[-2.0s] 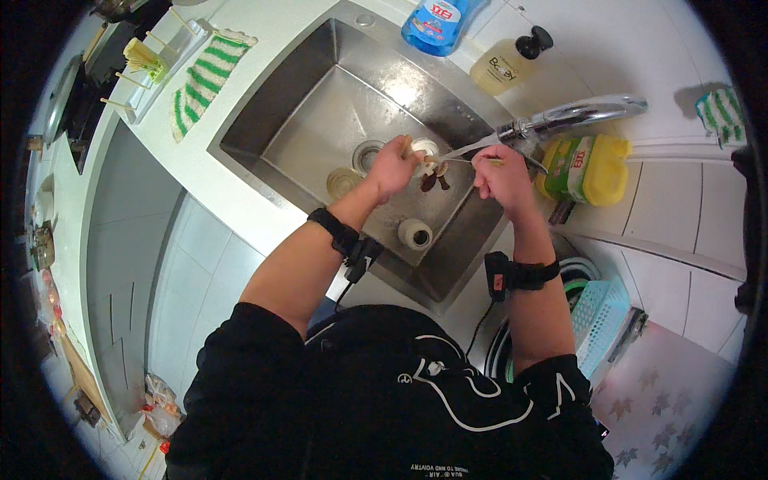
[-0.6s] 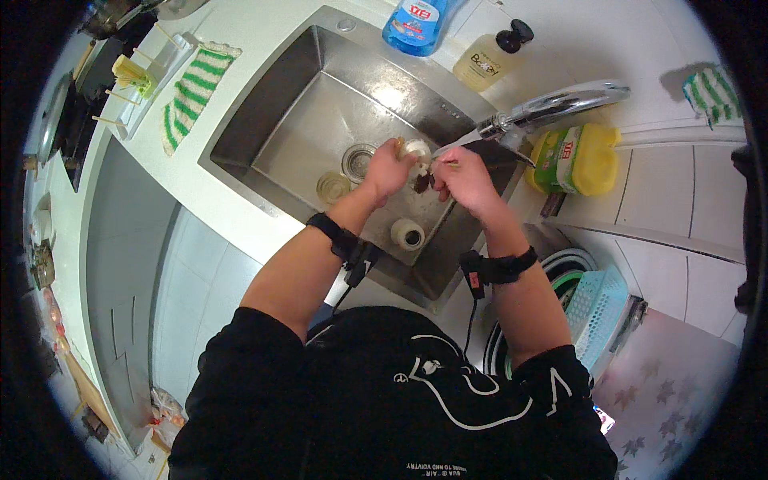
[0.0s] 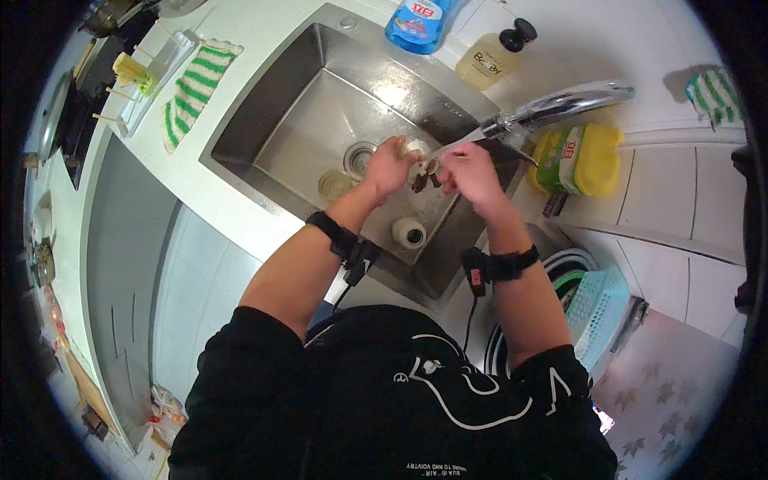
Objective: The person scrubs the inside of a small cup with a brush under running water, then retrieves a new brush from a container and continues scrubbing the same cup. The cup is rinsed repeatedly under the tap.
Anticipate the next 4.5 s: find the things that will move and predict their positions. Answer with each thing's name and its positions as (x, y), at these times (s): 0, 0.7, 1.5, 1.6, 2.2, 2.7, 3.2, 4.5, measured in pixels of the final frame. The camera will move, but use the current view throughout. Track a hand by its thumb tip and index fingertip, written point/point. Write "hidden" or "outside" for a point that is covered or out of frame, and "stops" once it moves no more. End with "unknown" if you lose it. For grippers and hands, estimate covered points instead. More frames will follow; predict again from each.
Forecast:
white cup lid with brown cap and straw: (415, 156) (415, 154) (369, 129) (366, 126) (359, 129) (364, 128) (371, 136) (420, 155)
thin straw brush with green handle: (444, 162) (450, 163) (456, 158) (440, 155) (429, 181) (422, 178) (426, 176) (463, 185)
left hand: (412, 153)/(402, 146) (412, 150)/(403, 142) (368, 124)/(357, 120) (360, 122)/(353, 122) (351, 122)/(349, 123) (359, 118)/(353, 120) (365, 127)/(361, 130) (422, 148)/(420, 143)
right hand: (444, 158)/(444, 162) (443, 164)/(445, 169) (453, 156)/(451, 158) (440, 148)/(435, 146) (422, 160)/(417, 161) (418, 137)/(409, 137) (416, 133)/(409, 143) (454, 170)/(451, 170)

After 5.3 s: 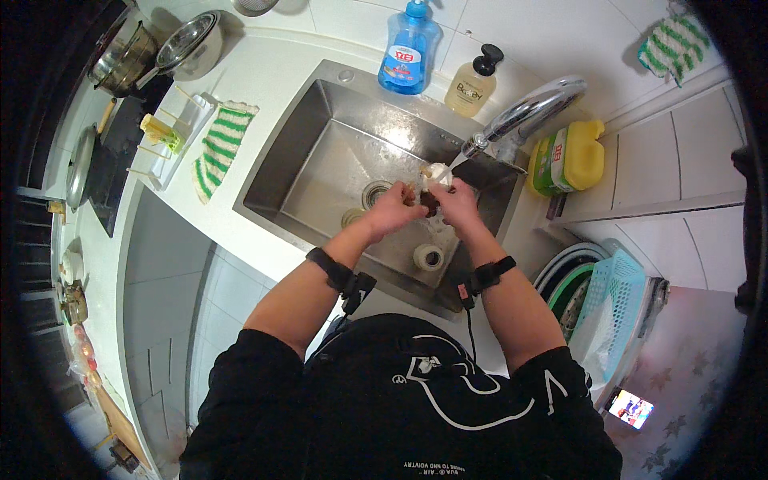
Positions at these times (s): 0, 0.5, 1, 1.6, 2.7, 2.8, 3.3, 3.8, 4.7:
white cup lid with brown cap and straw: (436, 180) (437, 178) (486, 206) (471, 198) (470, 198) (465, 197) (440, 156) (422, 154) (387, 158)
thin straw brush with green handle: hidden hidden hidden (479, 238) (478, 241) (475, 240) (469, 212) (463, 186) (443, 167)
left hand: (424, 207)/(411, 197) (404, 192)/(404, 192) (454, 163)/(453, 181) (445, 153)/(448, 162) (437, 153)/(438, 159) (442, 160)/(443, 165) (448, 192)/(448, 189) (434, 181)/(437, 191) (415, 164)/(431, 166)
right hand: (431, 182)/(435, 187) (429, 183)/(437, 184) (483, 205)/(481, 211) (469, 196)/(467, 202) (469, 199)/(466, 205) (463, 199)/(461, 205) (430, 169)/(444, 169) (453, 181)/(449, 190) (428, 183)/(438, 179)

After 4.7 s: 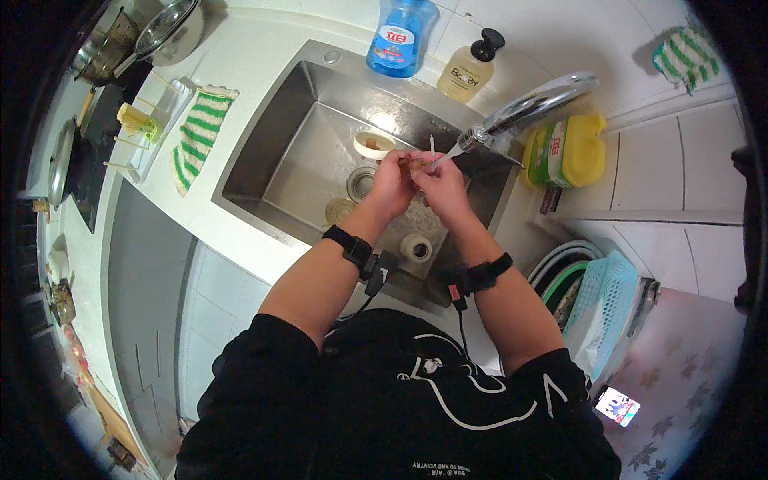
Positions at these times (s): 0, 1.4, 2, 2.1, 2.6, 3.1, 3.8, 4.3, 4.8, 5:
white cup lid with brown cap and straw: (374, 145) (389, 139) (392, 140) (392, 139) (376, 142) (383, 150) (380, 158) (387, 158) (368, 165) (380, 150)
thin straw brush with green handle: (433, 156) (467, 181) (464, 185) (464, 185) (454, 170) (440, 179) (454, 187) (443, 178) (440, 196) (445, 200)
left hand: (403, 152)/(421, 154) (419, 156)/(422, 158) (422, 156)/(425, 157) (422, 155)/(425, 157) (411, 149)/(417, 148) (410, 153)/(418, 153) (412, 153)/(414, 158) (415, 153)/(416, 158) (401, 157)/(403, 163) (408, 154)/(411, 157)
right hand: (418, 172)/(428, 167) (476, 186)/(473, 180) (471, 186)/(474, 181) (470, 186)/(473, 182) (451, 170)/(456, 166) (437, 179)/(446, 174) (449, 184)/(456, 183) (445, 179)/(446, 177) (442, 187)/(441, 188) (454, 194)/(453, 196)

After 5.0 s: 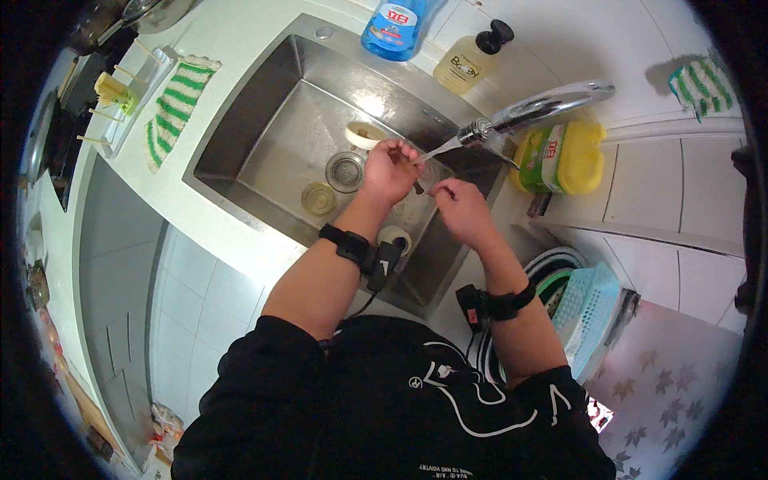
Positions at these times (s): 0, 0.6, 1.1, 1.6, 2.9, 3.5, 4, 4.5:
thin straw brush with green handle: (431, 194) (421, 179) (436, 171) (425, 168) (433, 168) (430, 165) (432, 169) (436, 170)
right hand: (441, 188)/(439, 190) (425, 182)/(429, 186) (436, 171)/(439, 177) (438, 168)/(445, 174) (432, 173)/(438, 176) (434, 171)/(439, 176) (436, 167)/(442, 181) (443, 167)/(447, 174)

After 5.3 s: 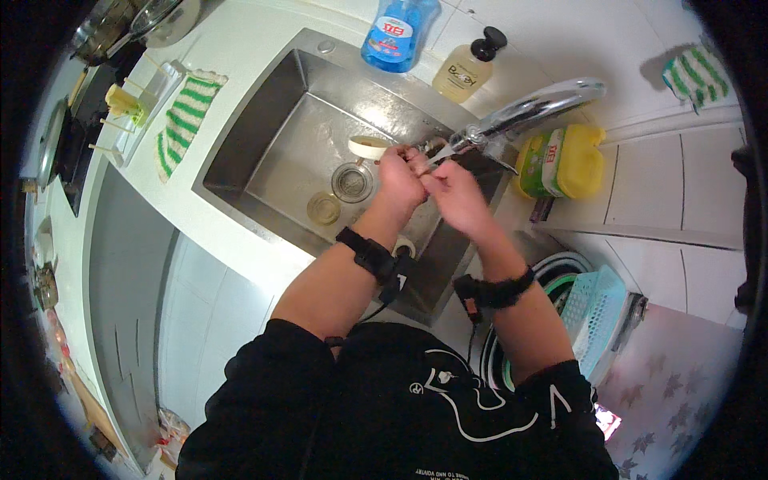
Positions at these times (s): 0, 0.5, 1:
white cup lid with brown cap and straw: (367, 148) (351, 146) (351, 126)
left hand: (395, 143)/(394, 153) (391, 145)/(389, 153) (379, 147)/(380, 148)
right hand: (431, 178)/(441, 181) (434, 179)/(441, 187) (469, 182)/(477, 189)

